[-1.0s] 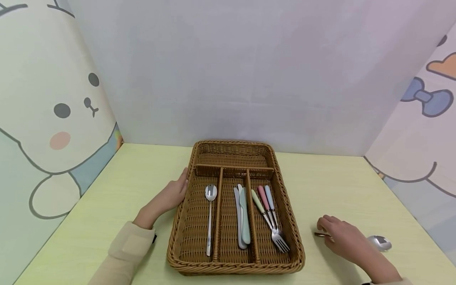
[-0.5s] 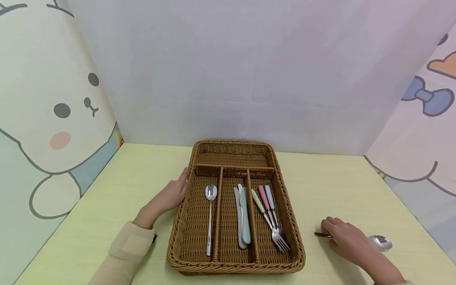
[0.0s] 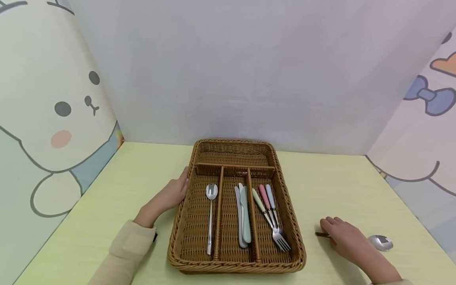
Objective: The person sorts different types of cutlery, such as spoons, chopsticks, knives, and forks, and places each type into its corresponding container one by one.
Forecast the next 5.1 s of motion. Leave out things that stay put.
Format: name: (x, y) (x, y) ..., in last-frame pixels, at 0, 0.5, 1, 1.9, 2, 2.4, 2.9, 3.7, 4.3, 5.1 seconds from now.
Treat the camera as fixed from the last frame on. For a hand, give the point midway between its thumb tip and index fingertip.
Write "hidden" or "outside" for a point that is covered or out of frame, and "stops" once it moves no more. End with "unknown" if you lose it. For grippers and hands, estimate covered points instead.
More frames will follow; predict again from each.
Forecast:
long silver metal spoon: (354, 238) (355, 239) (355, 239) (351, 232) (350, 230) (344, 222) (333, 211) (289, 195) (251, 197) (215, 208)
right hand: (334, 239) (334, 241) (333, 239) (329, 231) (328, 230) (323, 224) (311, 217) (271, 210) (235, 223) (208, 242)

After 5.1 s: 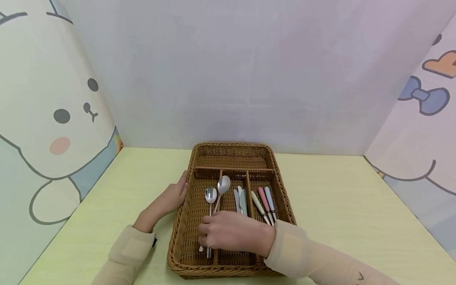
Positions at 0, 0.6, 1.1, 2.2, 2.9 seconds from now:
long silver metal spoon: (214, 211) (205, 216) stops
right hand: (208, 246) (203, 253) (203, 251) (203, 244) (206, 230)

